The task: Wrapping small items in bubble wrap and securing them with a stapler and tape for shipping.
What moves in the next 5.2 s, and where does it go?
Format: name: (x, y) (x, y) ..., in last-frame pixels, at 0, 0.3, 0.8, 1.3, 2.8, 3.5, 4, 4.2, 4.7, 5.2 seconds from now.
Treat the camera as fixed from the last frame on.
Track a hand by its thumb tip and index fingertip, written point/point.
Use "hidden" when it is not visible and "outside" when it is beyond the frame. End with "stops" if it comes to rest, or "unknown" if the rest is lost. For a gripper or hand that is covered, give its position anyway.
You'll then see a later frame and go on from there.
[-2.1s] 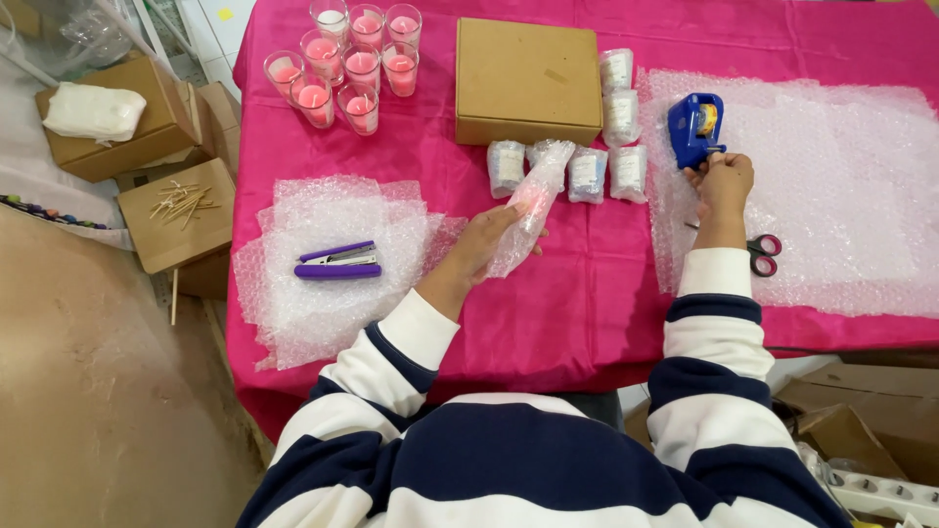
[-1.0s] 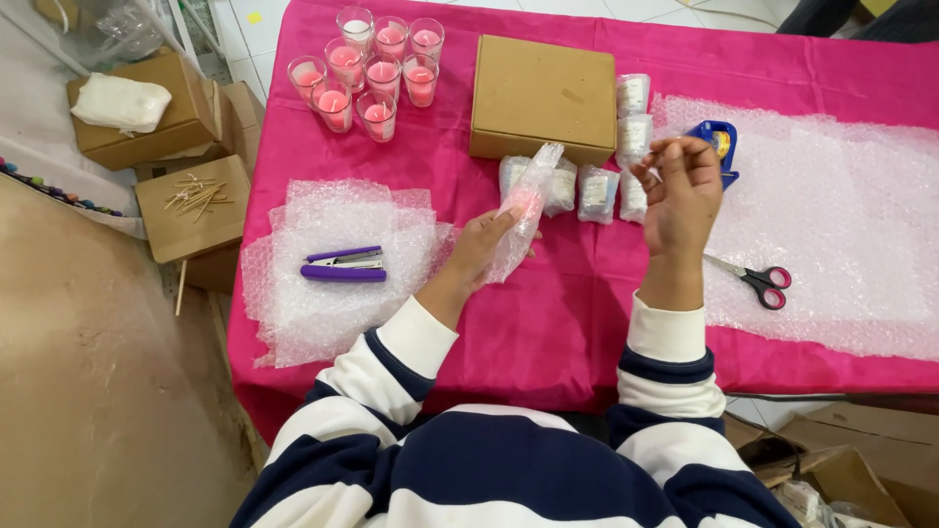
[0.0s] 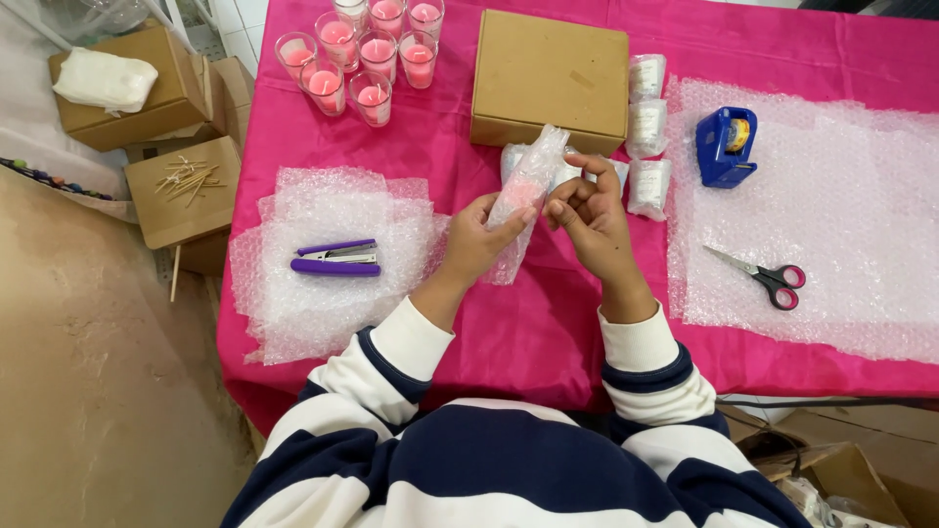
pink candle in bubble wrap: (524, 198) (527, 201) (528, 200) (531, 200) (543, 176) (540, 178) (545, 184) (540, 192) (535, 196) (531, 201)
left hand: (534, 214)/(520, 197) (538, 219)/(522, 197) (543, 221)/(523, 196) (537, 215)/(525, 197) (523, 175)/(526, 167) (524, 202)/(505, 174) (531, 202)/(532, 177) (547, 216)/(530, 181) (539, 211)/(525, 193) (533, 207)/(525, 202)
right hand: (553, 204)/(574, 158) (549, 206)/(570, 163) (539, 207)/(572, 164) (540, 204)/(579, 171) (561, 201)/(530, 191) (542, 208)/(559, 178) (547, 205)/(561, 182) (544, 206)/(553, 177) (539, 212)/(541, 200) (537, 210)/(565, 163)

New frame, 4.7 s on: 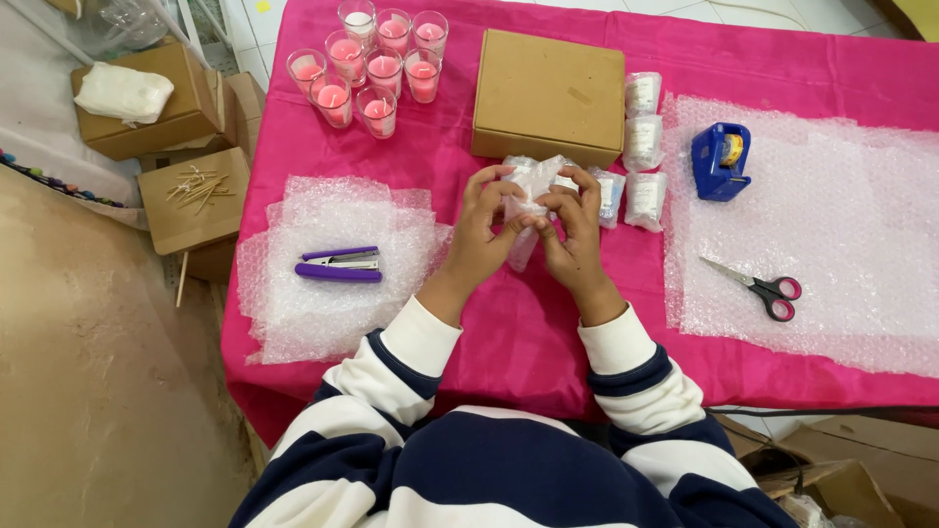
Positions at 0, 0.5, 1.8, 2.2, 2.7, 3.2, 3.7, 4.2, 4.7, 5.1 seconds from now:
pink candle in bubble wrap: (531, 202) (527, 208) (527, 214) (530, 219) (529, 228) (531, 219) stops
left hand: (534, 216)/(521, 199) (529, 213)/(522, 209) (538, 231)/(527, 195) (544, 243)/(537, 202) (548, 253)/(545, 214) (542, 241)/(535, 205) (538, 233)/(527, 197) (543, 234)/(534, 200) (538, 227)/(530, 201) (541, 232)/(534, 207)
right hand: (535, 218)/(537, 206) (533, 216)/(560, 171) (535, 236)/(527, 220) (545, 231)/(543, 226) (536, 237)/(548, 229) (552, 223)/(537, 230) (552, 219)/(528, 207) (556, 220)/(547, 219) (554, 227)/(536, 223) (551, 230)/(531, 220)

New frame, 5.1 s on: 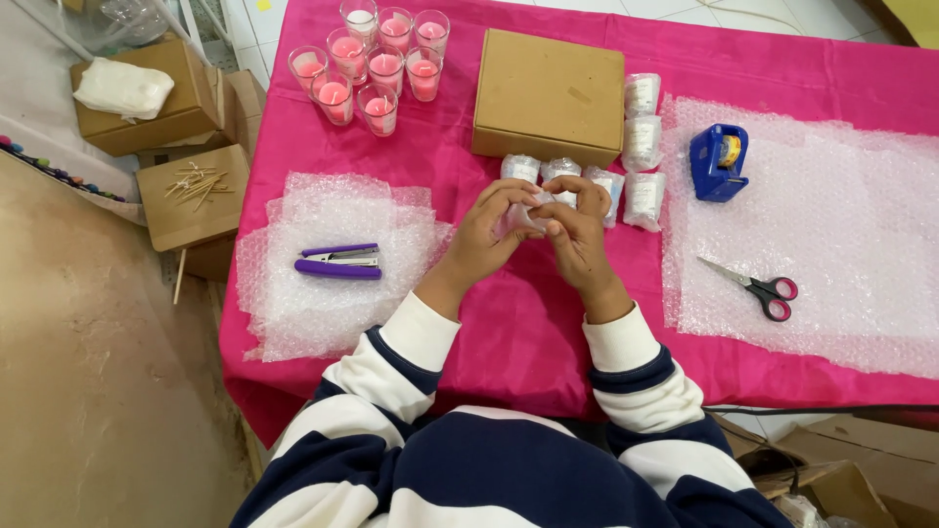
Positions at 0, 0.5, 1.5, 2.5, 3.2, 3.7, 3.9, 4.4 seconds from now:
left hand: (543, 230)/(536, 205) (531, 221)/(488, 159) (511, 201)/(517, 184) (533, 226)/(533, 208) (521, 220)/(519, 192) (523, 213)/(518, 194) (521, 215)/(516, 193) (528, 230)/(525, 201)
right hand: (553, 227)/(533, 218) (520, 239)/(538, 175) (554, 204)/(567, 169) (602, 184)/(583, 171) (521, 226)/(532, 199) (522, 219)/(532, 205) (522, 221)/(533, 207) (540, 205)/(548, 197)

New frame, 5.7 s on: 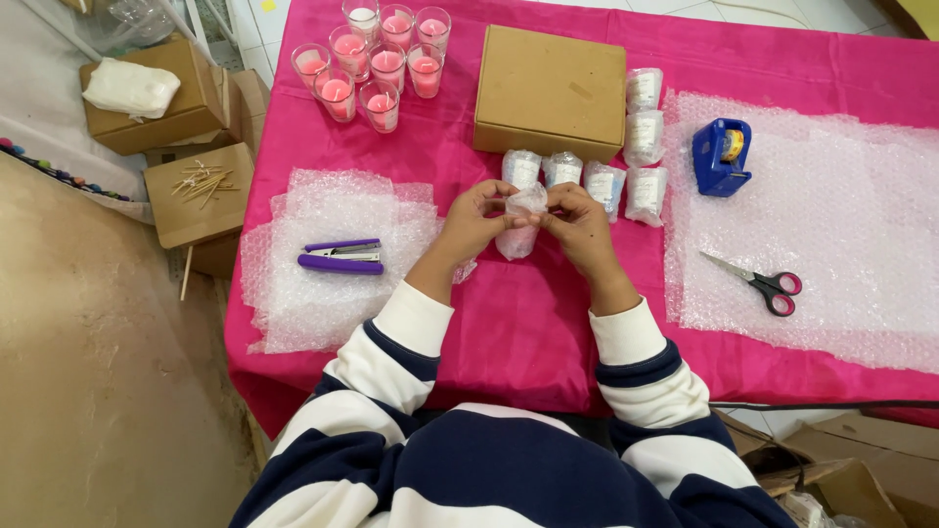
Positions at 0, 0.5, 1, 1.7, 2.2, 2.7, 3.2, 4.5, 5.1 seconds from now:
pink candle in bubble wrap: (519, 221) (519, 225) (525, 224) (517, 218) (522, 212) (518, 210) (519, 205) (502, 205) (495, 195)
left hand: (528, 221)/(519, 194) (527, 212)/(519, 191) (530, 218)/(520, 193) (515, 196)/(506, 185) (508, 180)/(517, 181) (517, 191)/(520, 181) (513, 191)/(520, 189) (505, 213)/(501, 167) (496, 198)/(496, 155)
right hand: (529, 216)/(538, 204) (531, 212)/(536, 201) (536, 204)/(539, 197) (519, 257)/(523, 186) (522, 236)/(531, 182) (518, 243)/(527, 193) (528, 231)/(531, 190) (525, 227)/(517, 191) (539, 203)/(545, 183)

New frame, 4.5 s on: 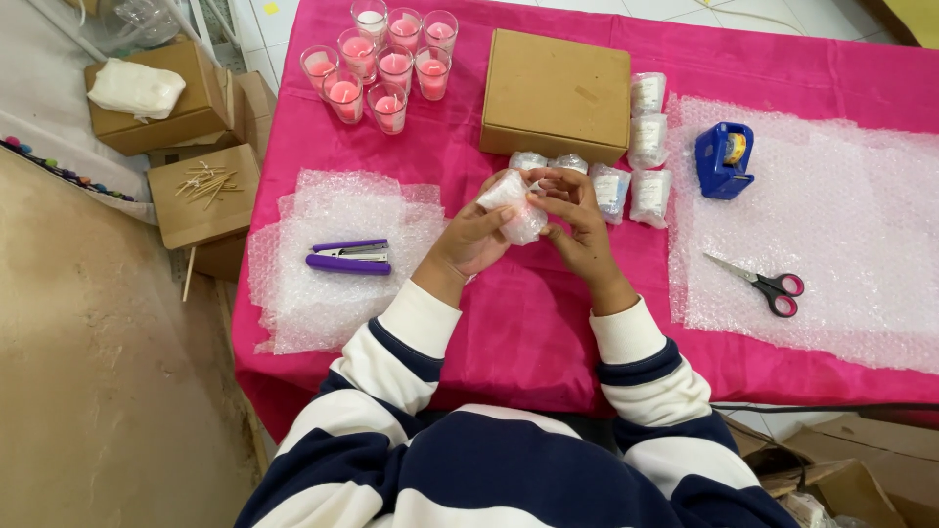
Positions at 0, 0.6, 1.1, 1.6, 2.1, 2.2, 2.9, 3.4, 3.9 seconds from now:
piece of clear tape: hidden hidden hidden hidden hidden hidden (725, 187) (719, 194) (723, 165)
left hand: (516, 214)/(513, 169) (507, 200)/(507, 157) (510, 204)/(513, 163) (511, 206)/(516, 162) (511, 203)/(517, 157) (510, 202)/(516, 157) (511, 201)/(514, 153) (509, 202)/(512, 156) (502, 201)/(516, 158)
right hand: (537, 228)/(529, 193) (550, 205)/(556, 185) (758, 166)/(756, 167) (738, 166)/(743, 170) (745, 179)/(757, 170) (745, 181)/(757, 172) (740, 181)/(740, 183) (727, 186)/(726, 188) (750, 151)/(752, 160)

